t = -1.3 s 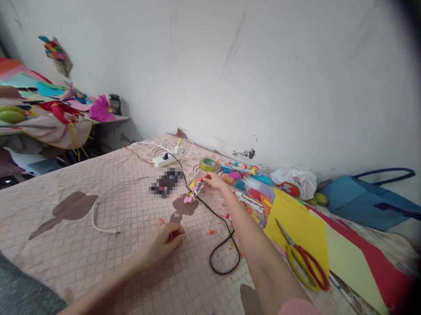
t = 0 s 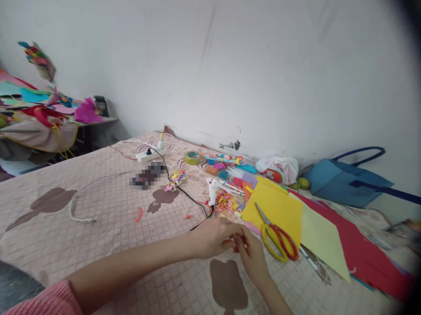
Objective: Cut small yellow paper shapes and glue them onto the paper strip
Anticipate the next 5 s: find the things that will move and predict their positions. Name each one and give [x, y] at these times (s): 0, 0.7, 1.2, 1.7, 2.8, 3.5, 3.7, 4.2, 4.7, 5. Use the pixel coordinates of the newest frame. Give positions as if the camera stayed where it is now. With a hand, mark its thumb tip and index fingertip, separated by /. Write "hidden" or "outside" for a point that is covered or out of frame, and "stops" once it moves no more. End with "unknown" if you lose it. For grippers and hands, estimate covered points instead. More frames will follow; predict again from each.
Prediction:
yellow paper sheet: [276, 212] [276, 212] [276, 212] [276, 212] [276, 212] [276, 209] [277, 207] [269, 209] [280, 205] [283, 205]
left hand: [233, 244]/[242, 245] [221, 239]/[233, 233] [229, 261]/[235, 263] [238, 276]/[242, 279] [242, 281]/[243, 290] unknown
right hand: [234, 235]/[229, 229] [240, 231]/[242, 243] [254, 231]/[254, 240] [343, 229]/[343, 231] [307, 224]/[307, 227] [295, 219]/[298, 224] [296, 218]/[298, 221] [293, 226]/[294, 222] [300, 226]/[296, 229] [311, 226]/[305, 225]

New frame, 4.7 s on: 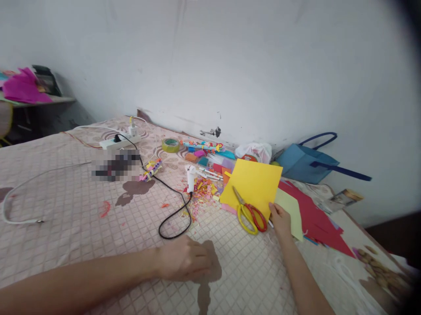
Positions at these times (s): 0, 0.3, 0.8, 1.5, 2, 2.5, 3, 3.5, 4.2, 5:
yellow paper sheet: [253, 186] [256, 186] [273, 195] [261, 217] [224, 270] [219, 254] [220, 268] [215, 278] [204, 284] [186, 275]
white hot glue gun: [191, 177] [191, 177] [191, 177] [191, 177] [191, 177] [191, 177] [191, 177] [191, 177] [191, 175] [184, 164]
left hand: [210, 272]/[204, 272] [211, 270]/[207, 272] [212, 270]/[208, 272] [202, 249]/[213, 241] [178, 284]/[191, 294] [181, 279]/[189, 283] [178, 292]/[187, 291] [172, 306]/[182, 308] [178, 299]/[183, 312] [170, 291]/[180, 304]
right hand: [269, 203]/[266, 206] [278, 202]/[273, 202] [293, 208]/[294, 206] [282, 234]/[279, 233] [260, 282]/[253, 268] outside/[233, 313] outside outside [189, 185]/[195, 183] unknown

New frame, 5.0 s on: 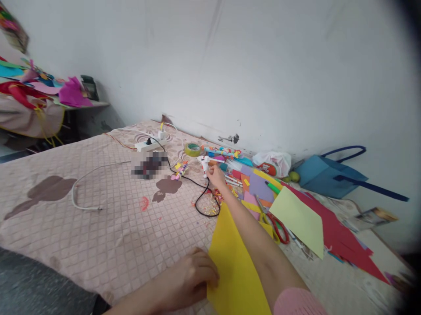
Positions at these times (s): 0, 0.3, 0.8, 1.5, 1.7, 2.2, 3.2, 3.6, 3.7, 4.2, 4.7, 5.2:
yellow paper sheet: [234, 267] [246, 270] [245, 247] [222, 231] [222, 230] [223, 221] stops
left hand: [209, 282]/[220, 294] [211, 283]/[224, 290] [210, 261]/[216, 265] [188, 253]/[201, 243] [187, 255]/[198, 240] [192, 237]/[191, 235] [190, 237]/[187, 237] [188, 238]/[189, 229] [188, 238]/[189, 228] [188, 239]/[190, 222] stops

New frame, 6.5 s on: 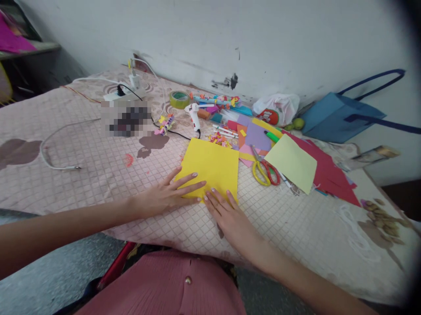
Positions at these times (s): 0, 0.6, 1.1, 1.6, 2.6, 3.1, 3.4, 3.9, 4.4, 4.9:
yellow paper sheet: [210, 168] [210, 169] [209, 171] [209, 172] [210, 172] [210, 172] [210, 172] [204, 170] [201, 164] [202, 160]
red and yellow scissors: [263, 169] [263, 169] [263, 169] [263, 169] [261, 168] [277, 170] [253, 176] [237, 165] [251, 183] [260, 209]
left hand: [178, 198]/[202, 203] [164, 200]/[186, 191] [198, 231]/[207, 203] [176, 223]/[189, 197] [203, 228]/[223, 205] [203, 224]/[220, 199] [184, 157]/[182, 153] [188, 155]/[183, 148] [184, 162]/[187, 156] [204, 184]/[211, 182]
right hand: [223, 216]/[204, 200] [224, 215]/[204, 198] [199, 223]/[197, 197] [226, 232]/[229, 205] [258, 169]/[267, 167] [271, 172]/[276, 171] [246, 177]/[252, 173] [232, 168]/[238, 164] [244, 188]/[251, 178] [257, 219]/[257, 202]

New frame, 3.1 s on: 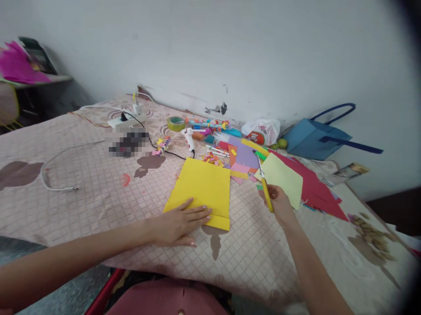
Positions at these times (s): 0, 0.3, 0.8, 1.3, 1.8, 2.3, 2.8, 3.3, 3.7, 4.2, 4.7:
yellow paper sheet: [202, 190] [202, 190] [198, 189] [195, 183] [196, 180] stops
red and yellow scissors: [265, 187] [244, 194] [229, 183] [242, 200] [251, 226] [251, 226] [247, 226] stops
left hand: [197, 245]/[213, 218] [180, 177]/[177, 172] [183, 174]/[178, 168] [179, 181]/[182, 175] [197, 203]/[205, 201] [204, 203]/[205, 203] [208, 205]/[218, 206] [207, 216]/[225, 213] stops
right hand: [260, 189]/[265, 188] [238, 195]/[243, 191] [225, 186]/[230, 181] [236, 205]/[243, 195] [251, 237]/[250, 220] [252, 235]/[250, 221] [248, 236]/[246, 222] [249, 234]/[248, 222] stops

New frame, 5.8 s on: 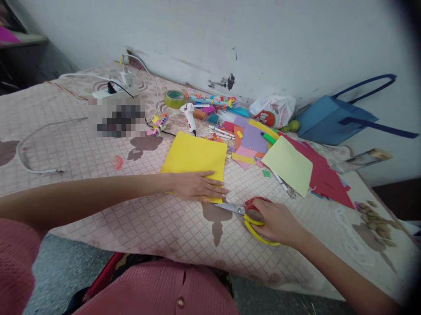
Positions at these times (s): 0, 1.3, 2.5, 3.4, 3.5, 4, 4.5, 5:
left hand: [209, 203]/[229, 200] [203, 197]/[222, 196] [203, 196]/[221, 196] [203, 197]/[222, 197] [204, 196]/[222, 196] [208, 197]/[226, 197] stops

